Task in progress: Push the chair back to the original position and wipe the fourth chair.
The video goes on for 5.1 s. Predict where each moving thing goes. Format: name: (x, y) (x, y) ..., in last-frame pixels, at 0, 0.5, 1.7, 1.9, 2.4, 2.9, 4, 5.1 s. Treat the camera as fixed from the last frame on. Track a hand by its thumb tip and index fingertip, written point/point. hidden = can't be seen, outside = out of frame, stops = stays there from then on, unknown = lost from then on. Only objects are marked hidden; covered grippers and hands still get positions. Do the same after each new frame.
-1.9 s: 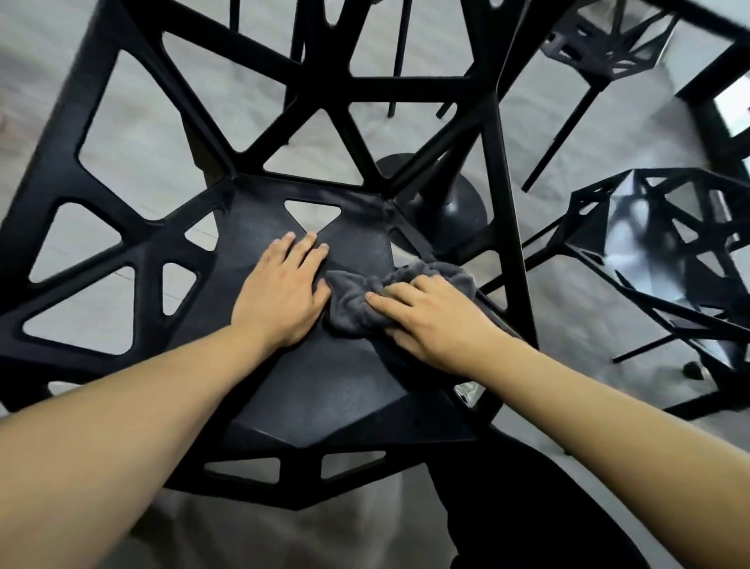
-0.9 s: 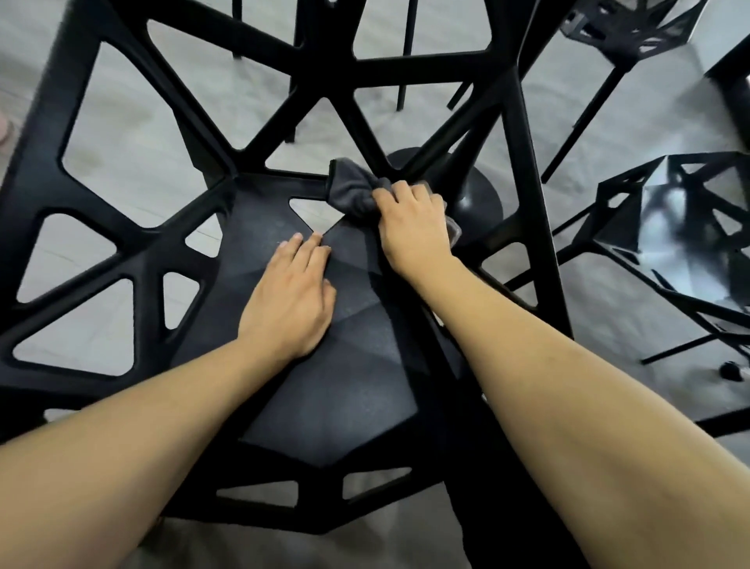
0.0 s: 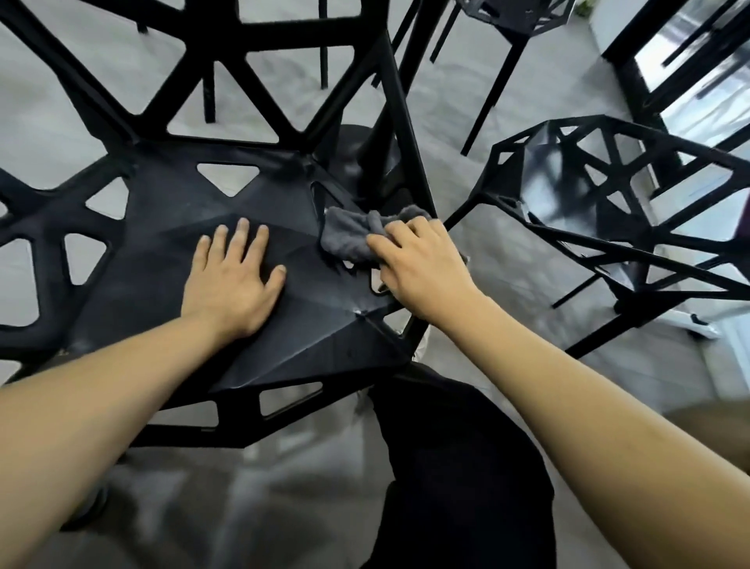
dark gray cleaning cloth: (369, 232) (369, 244) (380, 155) (391, 139) (388, 119) (311, 213) (276, 161) (222, 210)
left hand: (279, 267)/(259, 225) (279, 265)/(260, 224) (279, 264)/(261, 223) (280, 265)/(260, 225) (280, 264)/(259, 224) (245, 265)/(235, 229) (158, 289)/(145, 268) (69, 233)/(84, 182)
right hand: (385, 266)/(384, 245) (373, 253)/(376, 241) (389, 173)/(424, 141) (415, 134)/(423, 156) (412, 134)/(436, 119) (262, 250)/(271, 209) (242, 171)/(274, 145) (196, 228)/(211, 201)

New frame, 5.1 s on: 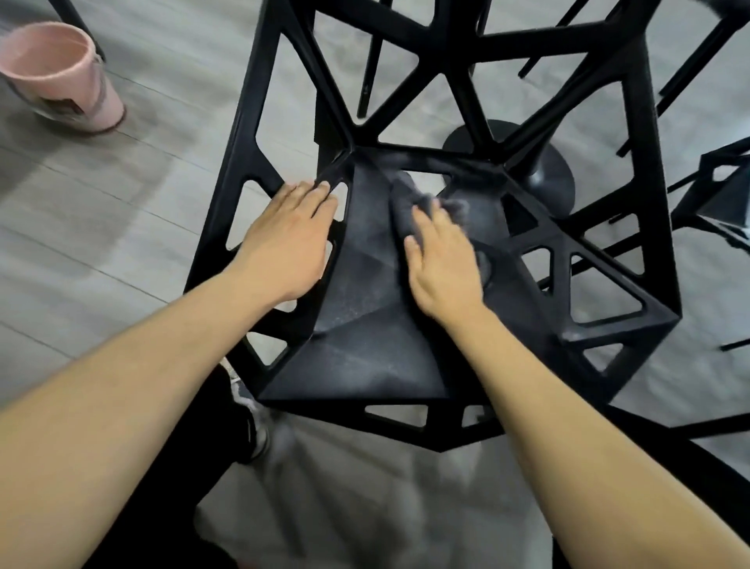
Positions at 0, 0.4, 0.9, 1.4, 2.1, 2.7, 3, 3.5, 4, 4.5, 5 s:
dark gray cleaning cloth: (431, 221) (500, 231) (364, 340) (430, 349) (745, 298) (701, 279) (701, 261) (626, 235) outside (721, 291) (702, 294)
left hand: (317, 235)/(329, 190) (323, 247)/(343, 210) (336, 248)/(355, 218) (386, 301)/(411, 275) (492, 359)/(493, 321) (485, 342)/(484, 314) (494, 339)/(489, 305) (493, 338)/(492, 298) (503, 338)/(501, 291) (494, 341)/(492, 302) (531, 325)/(535, 288)
right hand: (410, 237)/(418, 210) (486, 253)/(497, 227) (320, 367)/(336, 322) (388, 373)/(406, 337) outside (745, 256)/(724, 273) (708, 299)/(725, 266) (615, 274)/(612, 266) outside (718, 295)/(737, 293) (678, 301)/(687, 282)

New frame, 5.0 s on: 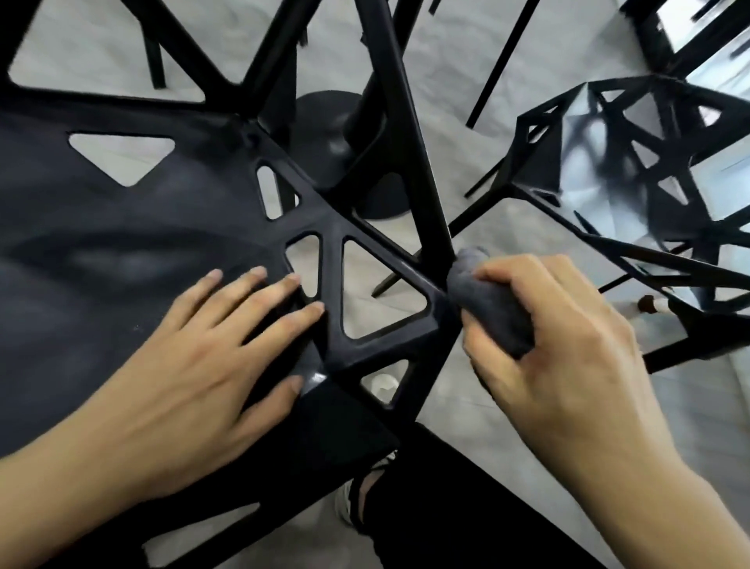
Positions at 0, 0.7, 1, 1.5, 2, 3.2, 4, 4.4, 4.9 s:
dark gray cleaning cloth: (490, 303) (417, 242) (366, 194) (382, 214) (324, 145) (21, 245) (176, 47) (106, 13) outside
left hand: (293, 377)/(310, 311) (313, 357)/(324, 269) (317, 358)/(325, 275) (229, 345)/(210, 277) (196, 363)/(193, 262) outside outside/(44, 235) outside outside
right hand: (465, 315)/(471, 286) (432, 352)/(420, 325) (337, 256)/(333, 234) (391, 307)/(375, 277) (263, 129)/(260, 128) outside (170, 48)/(175, 0) outside outside

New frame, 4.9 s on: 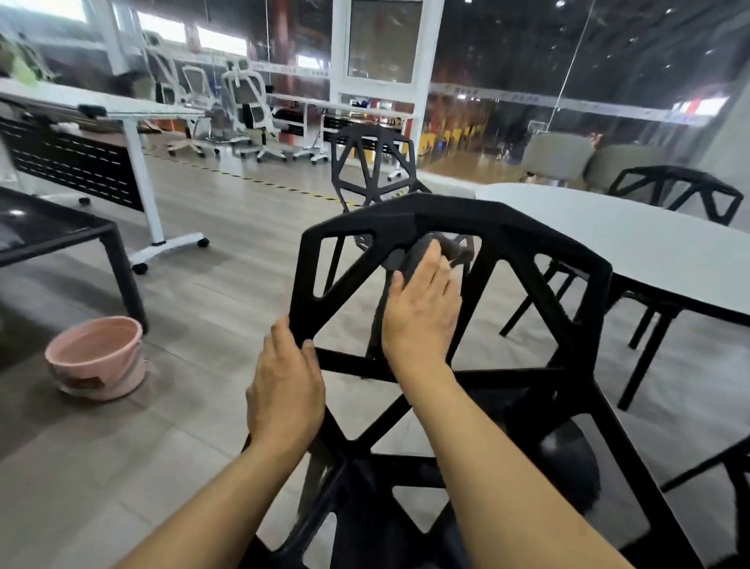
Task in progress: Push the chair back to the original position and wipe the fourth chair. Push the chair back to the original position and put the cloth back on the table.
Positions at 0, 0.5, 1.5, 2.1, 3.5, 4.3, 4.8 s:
dark gray cleaning cloth: (408, 270) (389, 291) (396, 383) (437, 540) (507, 475) (512, 323) (343, 480)
black geometric lattice chair: (422, 469) (422, 469) (422, 469) (422, 469) (422, 469) (429, 489) (408, 468)
left hand: (307, 340)/(295, 323) (300, 346)/(293, 329) (273, 381)/(295, 365) (247, 450)/(267, 450) (356, 197)/(344, 150) (451, 206)/(441, 212) (404, 198)/(387, 214)
right hand: (397, 273)/(437, 246) (401, 250)/(430, 240) (383, 389)/(398, 353) (440, 498)/(446, 479) (496, 475)/(494, 446) (534, 289)/(541, 286) (419, 421)/(437, 407)

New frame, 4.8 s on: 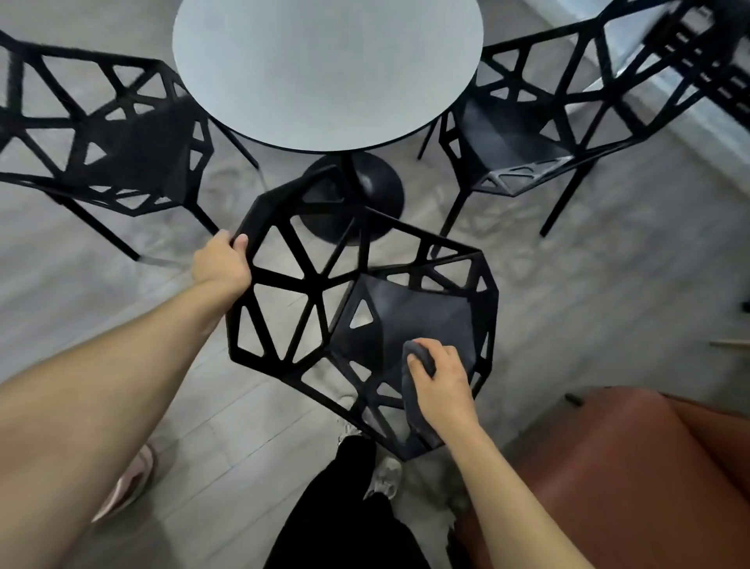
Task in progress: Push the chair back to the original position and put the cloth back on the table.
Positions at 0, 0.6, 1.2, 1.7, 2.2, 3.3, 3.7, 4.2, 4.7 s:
dark gray cleaning cloth: (418, 385) (370, 516) outside outside (416, 509) (482, 407) (336, 369) outside outside
black geometric lattice chair: (369, 317) (345, 364) (365, 379) (359, 373) (353, 351) (374, 317) stops
left hand: (240, 234)/(235, 248) (187, 384)/(194, 400) (247, 326)/(233, 325) (216, 389)/(211, 400) (238, 455)/(241, 454) (281, 432)/(283, 440) (214, 378)/(230, 379) outside outside
right hand: (414, 355)/(410, 344) (356, 462)/(352, 462) (294, 521)/(281, 562) (327, 542)/(321, 563) (430, 453)/(425, 475) (495, 355)/(492, 353) (321, 317)/(340, 307) outside outside

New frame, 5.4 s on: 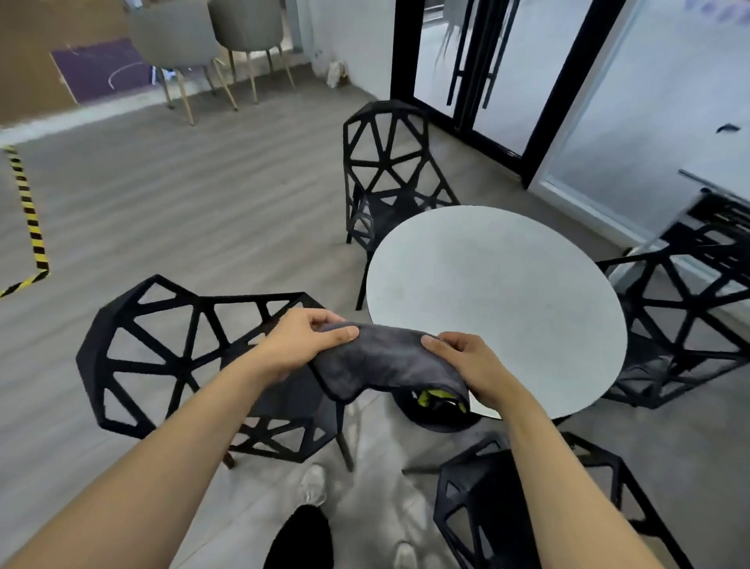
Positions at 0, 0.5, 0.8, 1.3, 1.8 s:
dark gray cleaning cloth: (389, 366) (384, 304) (409, 301) (421, 318) (423, 320)
left hand: (356, 330)/(353, 330) (356, 277)/(355, 270) (384, 274)/(389, 271) (386, 315)/(412, 305) (385, 325)/(408, 312)
right hand: (422, 338)/(439, 363) (414, 325)/(426, 309) (441, 314)/(445, 305) (422, 339)/(430, 325) (422, 351)/(430, 329)

